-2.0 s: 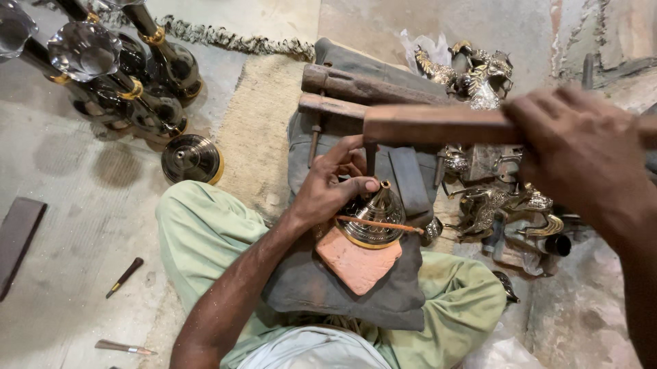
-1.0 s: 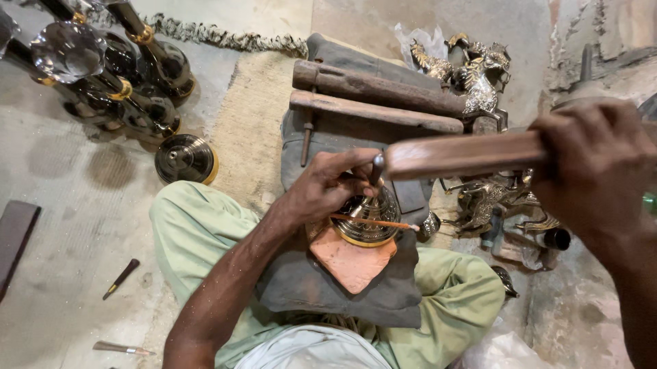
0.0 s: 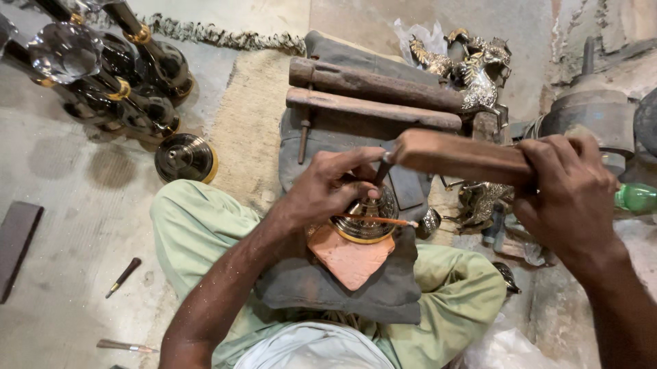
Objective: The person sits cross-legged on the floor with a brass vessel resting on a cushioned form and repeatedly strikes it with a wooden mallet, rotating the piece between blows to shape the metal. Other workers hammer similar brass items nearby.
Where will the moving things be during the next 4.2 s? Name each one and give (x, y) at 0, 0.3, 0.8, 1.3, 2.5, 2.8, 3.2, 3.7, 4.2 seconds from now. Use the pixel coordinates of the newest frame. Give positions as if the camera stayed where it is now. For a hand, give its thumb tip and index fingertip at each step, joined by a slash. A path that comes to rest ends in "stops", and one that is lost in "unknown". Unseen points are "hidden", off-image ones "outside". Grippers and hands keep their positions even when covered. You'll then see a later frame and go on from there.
wooden mallet stick: (488, 162) (540, 118) (485, 146) (426, 215) (455, 196) (459, 192) (479, 158) (464, 142) (448, 155)
dark metal chisel: (382, 172) (385, 171) (365, 162) (352, 157) (398, 198) (404, 207) (409, 212) (390, 199) (359, 201)
engraved conical brass vessel: (365, 214) (365, 214) (365, 214) (363, 223) (361, 235) stops
left hand: (364, 186)/(390, 153) (354, 181)/(391, 151) (364, 178)/(370, 139) (364, 185)/(355, 173) (393, 219)/(411, 183) (388, 221)/(413, 185) (387, 226)/(423, 194) (380, 222)/(396, 181) (366, 221)/(358, 183)
right hand: (529, 186)/(526, 149) (519, 171)/(545, 138) (519, 170)/(518, 136) (405, 257)/(407, 222) (448, 251)/(466, 206) (463, 241)/(485, 197) (473, 218)/(496, 179) (483, 215)/(482, 176) (483, 196)/(491, 147)

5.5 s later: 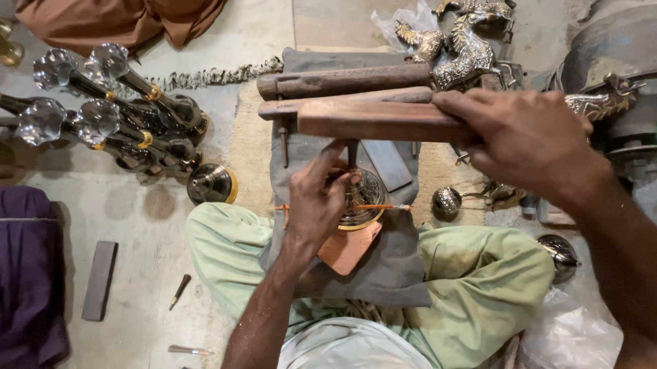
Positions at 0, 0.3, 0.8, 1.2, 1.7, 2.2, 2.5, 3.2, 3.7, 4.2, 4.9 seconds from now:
wooden mallet stick: (421, 121) (419, 110) (460, 71) (433, 116) (448, 106) (472, 101) (527, 53) (450, 55) (444, 49) (454, 76) (473, 92)
dark metal chisel: (352, 157) (350, 153) (368, 153) (360, 149) (334, 148) (358, 155) (363, 148) (336, 127) (350, 130) (355, 136) (360, 132)
left hand: (336, 176)/(347, 137) (341, 174)/(344, 131) (352, 176)/(369, 131) (355, 172)/(357, 126) (340, 171)/(334, 124) (338, 170)/(361, 133) (339, 164)/(367, 127) (347, 153)/(331, 106) (352, 157)/(344, 110) (343, 152)/(350, 107) (357, 153)/(354, 108)
right hand: (472, 140)/(450, 102) (463, 146)/(442, 102) (467, 125)/(475, 85) (476, 136)/(459, 99) (488, 145)/(479, 99) (488, 130)/(500, 101) (500, 115)/(518, 78) (485, 78)/(481, 44) (500, 72)/(477, 27) (499, 75)/(500, 34) (516, 104)/(504, 69)

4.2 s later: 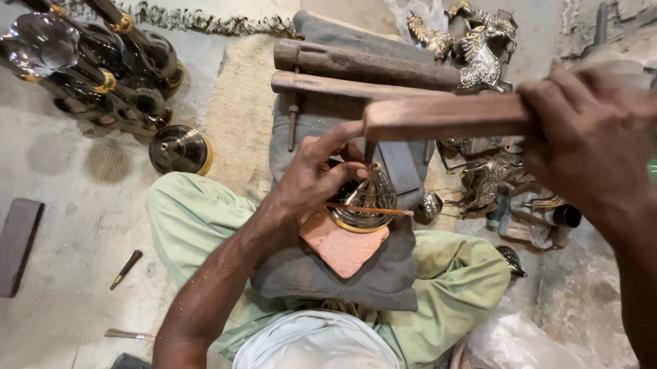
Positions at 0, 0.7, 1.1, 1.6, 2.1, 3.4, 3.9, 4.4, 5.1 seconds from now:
wooden mallet stick: (483, 115) (490, 131) (518, 94) (505, 127) (463, 180) (480, 116) (448, 105) (431, 125) (476, 121)
dark metal chisel: (369, 154) (375, 151) (375, 156) (334, 123) (356, 143) (387, 167) (368, 155) (336, 170) (346, 163)
left hand: (350, 166)/(371, 123) (367, 173)/(376, 125) (358, 172)/(376, 131) (350, 154)/(348, 133) (367, 180)/(350, 169) (357, 182)/(396, 145) (360, 178)/(369, 137) (352, 181)/(325, 149) (352, 177)/(339, 137)
right hand: (527, 126)/(542, 87) (527, 154)/(526, 118) (523, 149)/(531, 121) (516, 178)/(534, 147) (457, 225)/(474, 197) (478, 164)/(495, 129) (470, 155)/(469, 126) (474, 138)/(475, 109) (505, 130)/(497, 100)

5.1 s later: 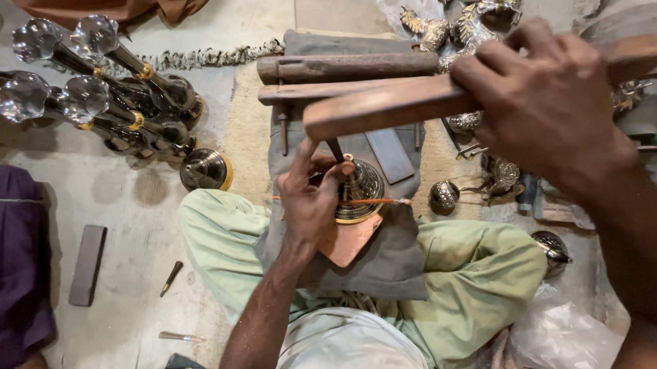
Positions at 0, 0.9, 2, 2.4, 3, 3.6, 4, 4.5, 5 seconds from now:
wooden mallet stick: (452, 92) (459, 99) (470, 87) (484, 110) (482, 111) (560, 93) (571, 36) (478, 50) (432, 45)
dark metal chisel: (337, 152) (353, 146) (367, 142) (361, 146) (337, 136) (364, 143) (368, 134) (330, 116) (341, 119)
left hand: (346, 164)/(326, 128) (343, 159)/(346, 119) (354, 160)/(361, 121) (356, 161)/(356, 116) (343, 163)/(341, 116) (346, 155)/(371, 118) (346, 149)/(368, 114) (340, 143)/(329, 94) (346, 144)/(337, 99)
right hand: (482, 96)/(466, 68) (499, 98)/(495, 71) (501, 110)/(509, 84) (520, 118)/(507, 85) (523, 148)/(522, 110) (529, 116)/(533, 87) (536, 108)/(544, 85) (518, 70)/(520, 48) (488, 30)/(464, 11)

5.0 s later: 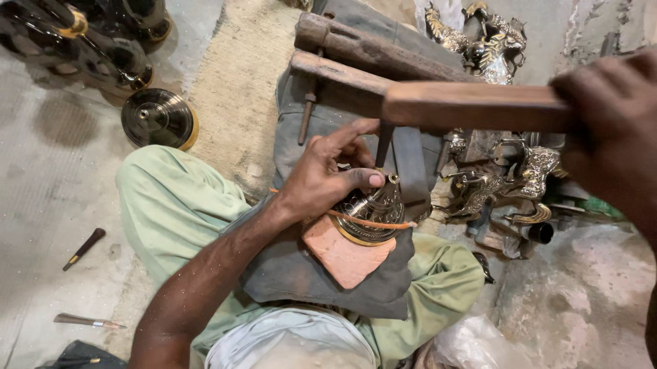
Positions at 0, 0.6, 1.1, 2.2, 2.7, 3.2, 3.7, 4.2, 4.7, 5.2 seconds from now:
wooden mallet stick: (503, 108) (616, 87) (608, 92) (519, 154) (475, 217) (457, 225) (476, 210) (489, 168) (525, 164) (515, 156)
dark metal chisel: (382, 149) (397, 166) (399, 164) (399, 176) (378, 164) (389, 162) (394, 175) (415, 188) (418, 189) (376, 186)
engraved conical brass vessel: (371, 211) (371, 211) (371, 211) (371, 211) (363, 217) (368, 223) (382, 225) stops
left hand: (381, 178)/(383, 124) (381, 179)/(408, 145) (389, 189)/(408, 140) (388, 201)/(405, 157) (382, 201)/(378, 187) (389, 193)/(379, 180) (395, 209)/(402, 171) (382, 203)/(421, 168) (387, 207)/(425, 167) (392, 209)/(373, 162)
right hand: (565, 120)/(556, 94) (554, 150)/(573, 123) (559, 161)/(578, 131) (548, 196)/(567, 161) (456, 262)/(478, 235) (438, 271)/(454, 248) (465, 253)/(490, 217) (507, 199)/(525, 169) (547, 190)/(570, 158) (567, 187)/(578, 146)

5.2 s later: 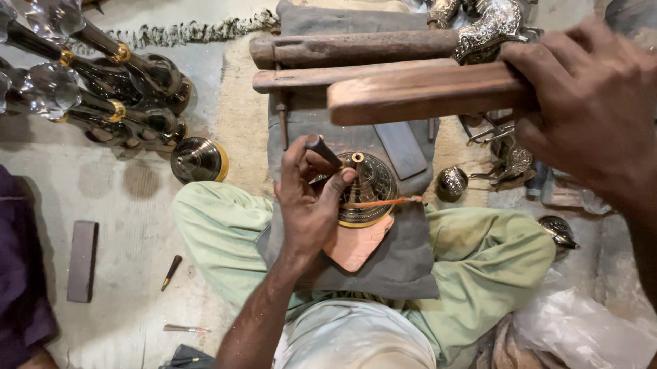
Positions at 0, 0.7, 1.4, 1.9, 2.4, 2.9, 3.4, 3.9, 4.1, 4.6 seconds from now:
wooden mallet stick: (462, 87) (465, 35) (502, 53) (505, 78) (484, 115) (496, 100) (480, 129) (483, 127) (478, 129) (468, 156)
dark metal chisel: (327, 155) (347, 146) (359, 146) (361, 149) (358, 147) (372, 149) (390, 164) (388, 163) (383, 162) (377, 168)
left hand: (351, 172)/(316, 135) (353, 170)/(339, 126) (351, 166)/(352, 122) (347, 173)/(363, 125) (358, 171)/(357, 121) (362, 170)/(370, 123) (374, 186)/(389, 145) (349, 193)/(390, 140) (348, 187)/(381, 142) (356, 184)/(379, 144)
right hand: (533, 99)/(517, 53) (540, 84)/(532, 46) (547, 99)/(545, 60) (538, 111)/(561, 68) (541, 126)/(535, 81) (538, 119)/(554, 72) (496, 178)/(519, 138) (508, 177)/(517, 137) (515, 183)/(519, 138) (511, 191)/(522, 142)

